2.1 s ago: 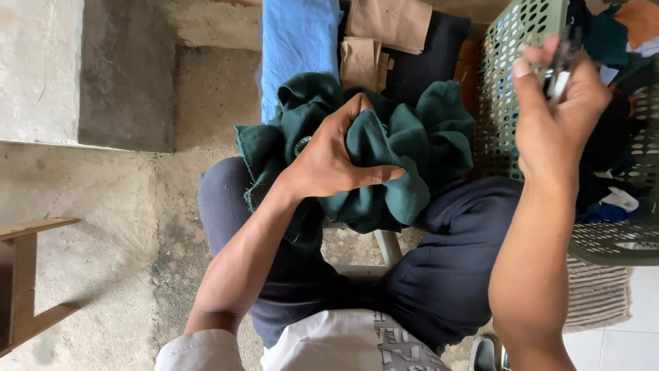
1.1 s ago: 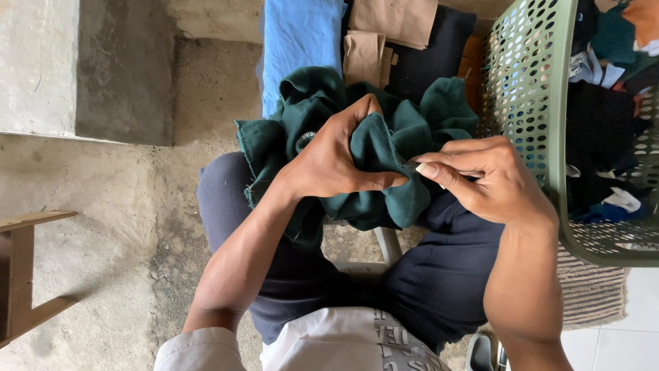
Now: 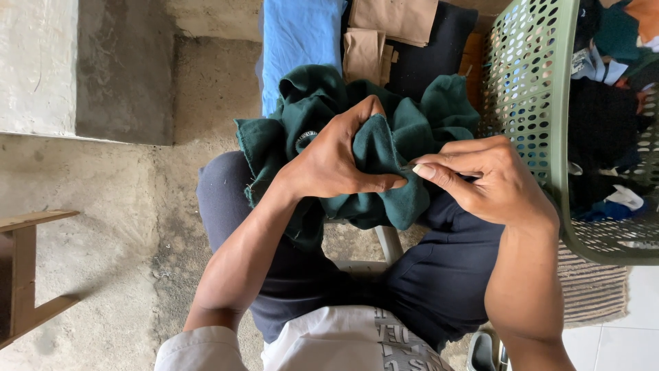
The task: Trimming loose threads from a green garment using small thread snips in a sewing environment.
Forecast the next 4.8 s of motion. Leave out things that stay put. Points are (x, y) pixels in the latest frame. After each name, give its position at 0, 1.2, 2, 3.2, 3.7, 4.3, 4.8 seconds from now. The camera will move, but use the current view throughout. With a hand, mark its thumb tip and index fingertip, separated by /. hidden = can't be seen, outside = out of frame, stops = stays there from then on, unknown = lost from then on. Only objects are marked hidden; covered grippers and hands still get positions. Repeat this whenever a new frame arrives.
dark green garment: (376, 151) (372, 143) (365, 138) (360, 141) (364, 135) stops
small thread snips: (426, 166) (431, 155) (414, 146) (416, 145) (452, 136) (450, 133) (421, 138)
left hand: (404, 183)/(372, 141) (405, 160)/(363, 131) (403, 149)/(359, 124) (398, 157)/(354, 127) (391, 142)/(355, 127) (401, 139)/(352, 131) (402, 145)/(352, 133)
right hand: (421, 173)/(412, 163) (436, 158)/(427, 142) (411, 148)/(414, 129) (422, 148)/(414, 132) (419, 137)/(426, 153) (452, 137)/(441, 114) (425, 142)/(422, 124)

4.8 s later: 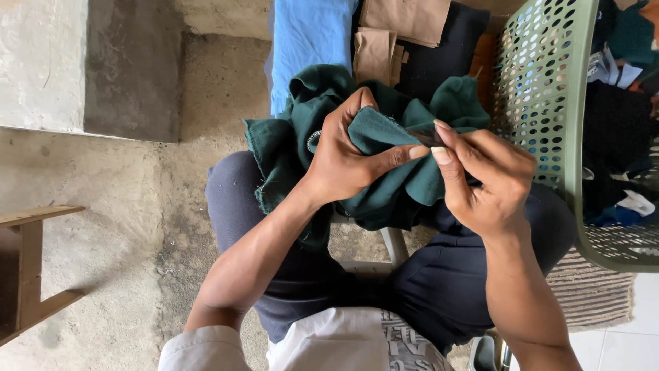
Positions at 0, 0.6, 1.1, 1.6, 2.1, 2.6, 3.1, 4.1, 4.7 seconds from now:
small thread snips: (438, 142) (430, 148) (429, 149) (430, 148) (424, 149) (421, 151) (446, 149) (468, 141) (427, 146)
left hand: (420, 150)/(368, 136) (417, 152)/(365, 137) (416, 154)/(362, 136) (416, 156)/(361, 137) (415, 155)/(365, 138) (412, 155)/(362, 138) (417, 155)/(367, 134) (409, 138)/(365, 129) (414, 153)/(365, 139)
right hand: (441, 146)/(438, 128) (434, 153)/(429, 133) (432, 156)/(430, 134) (435, 153)/(431, 136) (428, 156)/(426, 131) (421, 160)/(425, 135) (437, 156)/(423, 126) (460, 142)/(454, 115) (429, 153)/(428, 127)

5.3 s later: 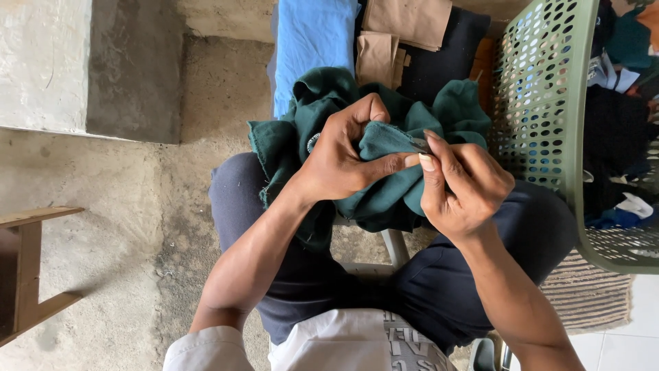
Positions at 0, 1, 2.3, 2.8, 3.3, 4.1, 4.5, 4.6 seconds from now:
dark green garment: (379, 144) (380, 146) (382, 149) (381, 149) (382, 151) (388, 168) stops
small thread snips: (426, 148) (422, 150) (418, 150) (415, 153) (415, 154) (478, 129) (476, 133) (473, 134)
left hand: (417, 158)/(369, 142) (415, 163)/(368, 143) (413, 165)/(367, 143) (412, 168)/(381, 145) (412, 171)/(381, 148) (408, 145)/(383, 147) (406, 131)/(369, 143) (410, 135)/(376, 142)
right hand: (429, 158)/(430, 136) (426, 158)/(422, 138) (423, 160)/(421, 139) (419, 157)/(416, 142) (419, 160)/(415, 151) (450, 137)/(449, 147) (453, 143)/(453, 160) (450, 141)/(449, 158)

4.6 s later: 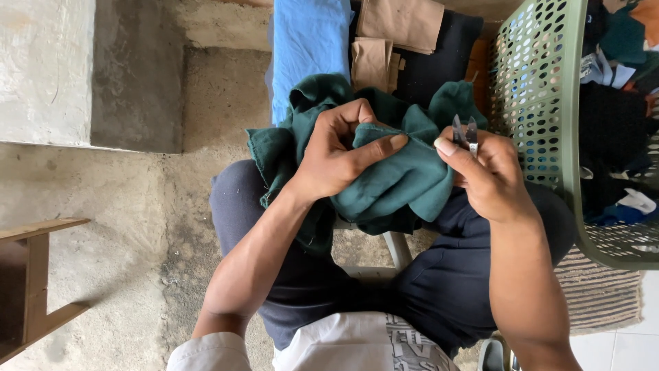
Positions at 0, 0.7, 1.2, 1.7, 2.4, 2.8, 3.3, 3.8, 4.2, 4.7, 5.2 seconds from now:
dark green garment: (383, 170) (376, 148) (374, 153) stops
small thread snips: (465, 135) (423, 155) (417, 159) (412, 158) (412, 158) (412, 158) (412, 159) (411, 158) (412, 158) (409, 157) (406, 157)
left hand: (401, 138)/(368, 146) (408, 159)/(375, 150) (404, 169)/(374, 151) (404, 173)/(375, 151) stops
right hand: (443, 142)/(443, 159) (424, 156)/(422, 129) (416, 161)/(415, 138) (414, 163)/(414, 143) (413, 162)/(414, 143) (413, 162)/(415, 143) (412, 162)/(416, 139) (413, 161)/(415, 142) (412, 162)/(417, 139) (409, 163)/(412, 141) (407, 165)/(411, 144)

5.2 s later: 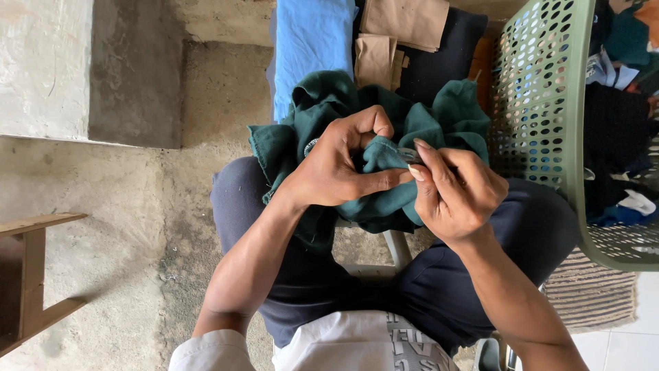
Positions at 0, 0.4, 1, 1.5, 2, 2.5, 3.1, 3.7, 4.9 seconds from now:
dark green garment: (378, 157) (376, 157) (381, 144) (390, 168) (392, 172) (409, 185) (436, 163) (436, 162) (424, 168)
small thread snips: (413, 157) (414, 158) (459, 126) (496, 126) (461, 155) (496, 158) (529, 180) (488, 174) (484, 179)
left hand: (410, 176)/(384, 154) (411, 176)/(385, 153) (411, 155)/(385, 140) (393, 141)/(383, 157) (410, 128)/(392, 153) (426, 160)/(407, 175) (483, 176)/(434, 172) (482, 181)/(423, 176) (476, 189)/(420, 180)
right hand: (414, 164)/(418, 143) (416, 162)/(420, 142) (432, 137)/(426, 121) (464, 137)/(449, 143) (411, 176)/(420, 159) (454, 161)/(455, 173) (482, 174)/(487, 196) (501, 181)/(490, 165) (495, 181)/(486, 173)

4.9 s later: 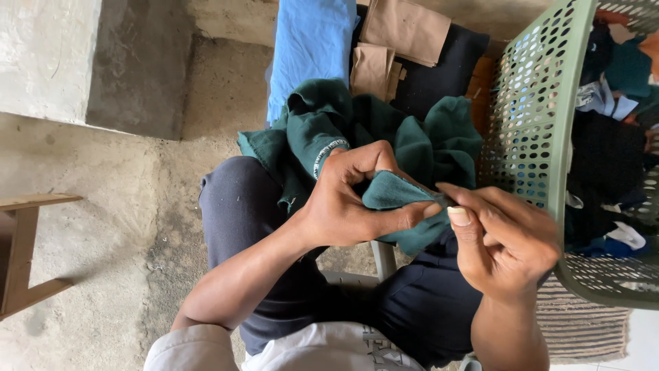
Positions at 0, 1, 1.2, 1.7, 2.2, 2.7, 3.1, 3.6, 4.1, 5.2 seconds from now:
dark green garment: (383, 185) (432, 129) (426, 140) (425, 160) (428, 168) (430, 166) (432, 173) (430, 174) (431, 172) (387, 170)
small thread snips: (448, 201) (563, 157) (553, 173) (549, 193) (540, 195) (542, 193) (536, 192) (531, 195) (531, 190) (577, 130)
left hand: (432, 211)/(378, 197) (525, 171)/(447, 136) (522, 181)/(446, 150) (519, 202)/(459, 171) (515, 212)/(451, 180) (517, 212)/(441, 171) (516, 214)/(454, 182) (516, 219)/(465, 186) (511, 210)/(463, 180) (418, 112)/(386, 130)
right hand: (457, 205)/(452, 195) (591, 171)/(580, 125) (586, 185)/(574, 137) (582, 213)/(566, 154) (580, 214)/(558, 167) (570, 216)/(550, 160) (562, 213)/(546, 167) (567, 219)/(543, 171) (559, 213)/(546, 181) (525, 115)/(511, 128)

